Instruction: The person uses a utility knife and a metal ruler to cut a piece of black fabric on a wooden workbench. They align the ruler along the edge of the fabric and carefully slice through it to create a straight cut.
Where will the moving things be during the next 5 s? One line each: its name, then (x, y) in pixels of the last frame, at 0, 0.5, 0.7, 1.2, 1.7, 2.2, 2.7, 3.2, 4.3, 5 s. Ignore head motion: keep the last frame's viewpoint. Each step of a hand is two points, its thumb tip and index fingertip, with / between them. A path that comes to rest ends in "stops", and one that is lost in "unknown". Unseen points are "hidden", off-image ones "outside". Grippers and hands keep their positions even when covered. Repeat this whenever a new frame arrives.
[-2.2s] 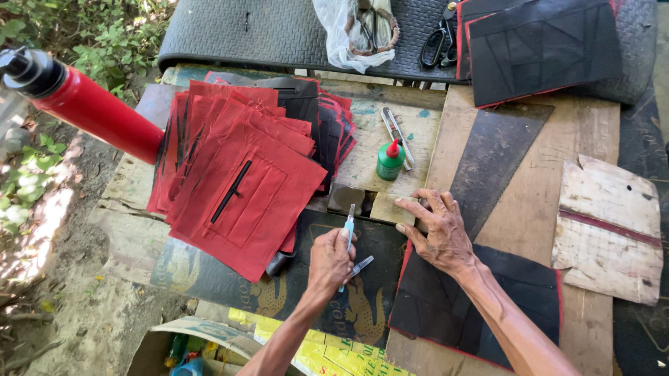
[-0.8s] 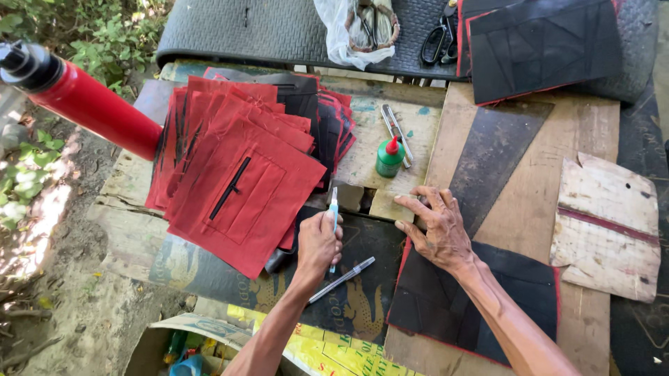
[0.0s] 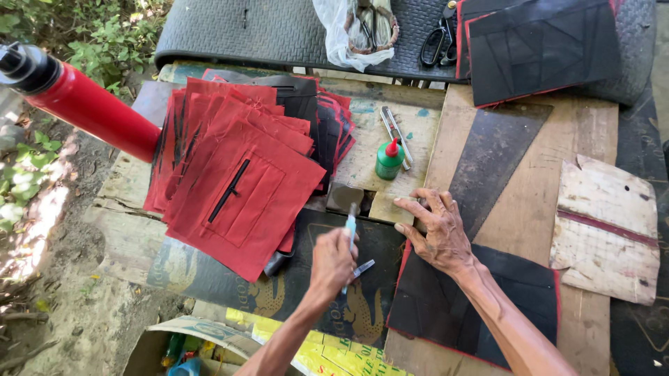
light blue utility knife: (350, 232) (349, 233) (348, 231) (347, 236) (337, 232) (336, 229) (340, 230) (347, 231) (333, 226) (333, 225)
left hand: (349, 232)/(356, 243) (348, 232)/(357, 245) (348, 230)/(356, 242) (345, 231)/(353, 241) (337, 223)/(346, 233) (333, 219)/(343, 228) (336, 226)/(346, 237) (343, 230)/(354, 239) (333, 220)/(340, 226) (332, 219)/(341, 229)

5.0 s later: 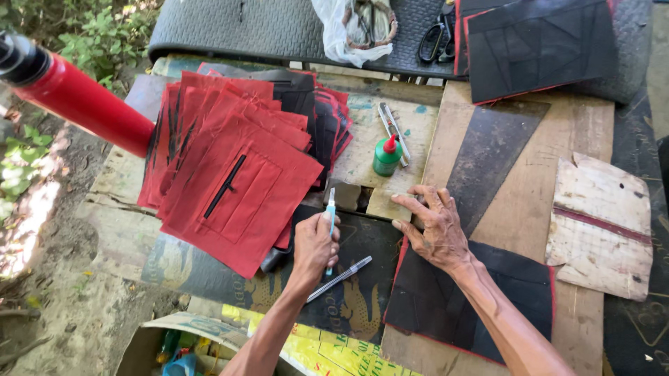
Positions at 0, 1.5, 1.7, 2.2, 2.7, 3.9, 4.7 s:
light blue utility knife: (330, 219) (339, 226) (336, 223) (342, 227) (346, 228) (318, 216) (328, 212)
left hand: (329, 214)/(338, 223) (337, 225)/(344, 238) (334, 220)/(341, 234) (340, 225)/(348, 236) (346, 227)/(353, 239) (322, 220)/(315, 215) (334, 214)/(325, 217)

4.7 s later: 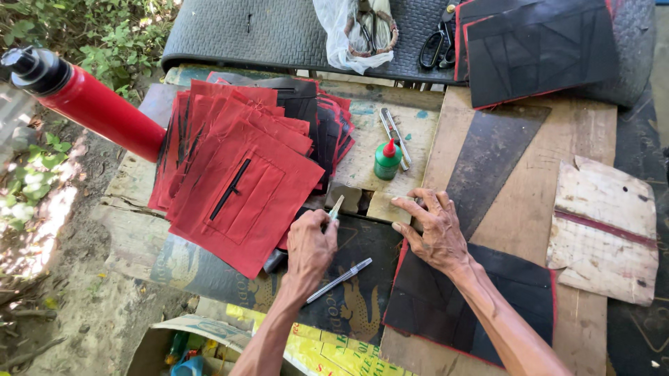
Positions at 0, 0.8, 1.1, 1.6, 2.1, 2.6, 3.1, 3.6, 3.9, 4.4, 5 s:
light blue utility knife: (330, 217) (343, 224) (337, 217) (337, 218) (328, 215) (330, 218) (333, 223) (335, 216) (322, 210) (320, 210) (328, 217)
left hand: (337, 219)/(328, 222) (348, 229)/(339, 232) (339, 224)/(336, 230) (343, 218)/(337, 227) (333, 219)/(327, 227) (332, 222)/(325, 222) (336, 227)/(327, 229) (335, 222)/(328, 224) (325, 215)/(317, 216) (322, 214)/(315, 216) (328, 225)/(322, 225)

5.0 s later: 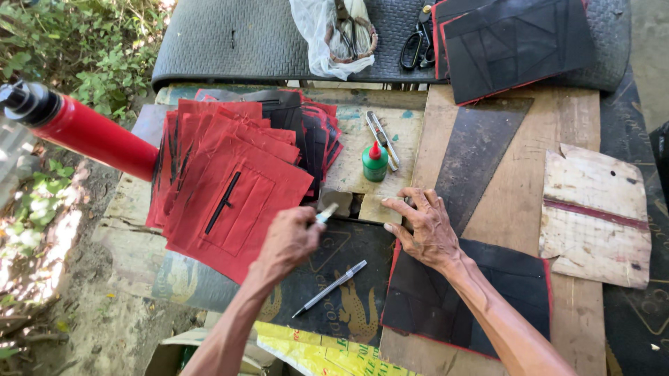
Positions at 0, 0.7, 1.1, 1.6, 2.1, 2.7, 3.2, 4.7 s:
light blue utility knife: (320, 218) (313, 213) (329, 226) (341, 227) (334, 222) (323, 217) stops
left hand: (320, 226)/(315, 227) (315, 217)/(308, 220) (331, 230)/(323, 233) (344, 232)/(334, 239) (337, 227)/(329, 230) (324, 223)/(316, 228) stops

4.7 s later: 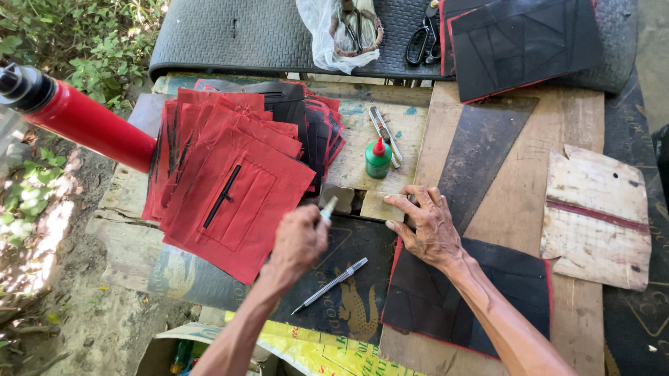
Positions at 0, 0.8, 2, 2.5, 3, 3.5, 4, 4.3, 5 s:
light blue utility knife: (324, 215) (328, 228) (332, 343) (307, 345) (340, 327) (358, 305) (386, 301) (398, 313) (364, 288)
tapered metal saw blade (ruler): (477, 160) (477, 160) (477, 160) (477, 160) (477, 160) (477, 160) (477, 160) (468, 182) (458, 175)
black fabric panel with red lining: (466, 297) (466, 297) (466, 297) (466, 297) (466, 297) (466, 297) (480, 303) (492, 304) (489, 305)
left hand: (326, 220)/(317, 227) (324, 214)/(334, 226) (331, 331)/(343, 341) (308, 345)/(307, 337) (366, 333)/(361, 322) (377, 310)/(376, 288) (415, 305)/(417, 289) (414, 326)/(396, 302) (382, 296)/(367, 289)
right hand: (391, 226)/(388, 201) (391, 228)/(388, 202) (451, 273)/(450, 252) (439, 312)/(436, 296) (448, 310)/(444, 295) (463, 306)/(459, 288) (441, 341)/(457, 280) (466, 323)/(475, 277) (463, 322)/(469, 279)

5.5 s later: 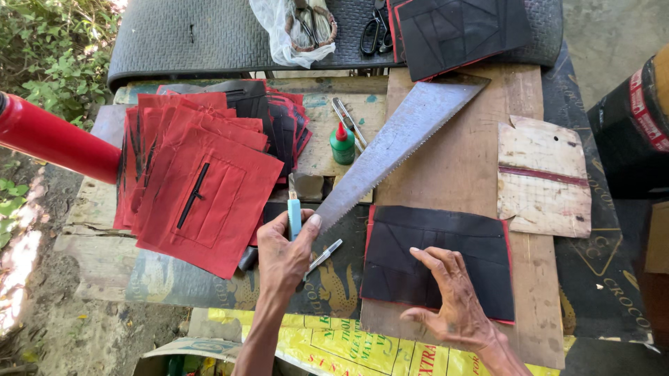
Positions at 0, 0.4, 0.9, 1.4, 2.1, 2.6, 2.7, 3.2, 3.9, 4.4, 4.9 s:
light blue utility knife: (295, 219) (338, 250) (361, 261) (364, 266) (365, 275) (381, 264) (382, 263) (364, 272) (330, 244) (336, 261) (355, 343)
tapered metal saw blade (ruler): (399, 143) (423, 156) (428, 158) (430, 161) (433, 162) (435, 164) (434, 164) (426, 166) (413, 159) (419, 164) (424, 202)
left hand: (316, 216)/(318, 218) (355, 257)/(354, 257) (374, 264)/(370, 253) (377, 267)/(373, 264) (375, 276)/(372, 275) (398, 280)/(382, 275) (396, 276)/(384, 271) (369, 276)/(365, 273) (348, 247)/(350, 245) (353, 266)/(356, 262) (375, 336)/(376, 338)
right hand: (400, 314)/(416, 250) (404, 296)/(408, 255) (405, 297)/(408, 255) (410, 303)/(411, 257) (429, 254)/(428, 240) (425, 252)/(424, 227) (425, 251)/(425, 227) (423, 253)/(426, 227) (424, 256)/(422, 225) (426, 254)/(425, 224) (416, 252)/(419, 227)

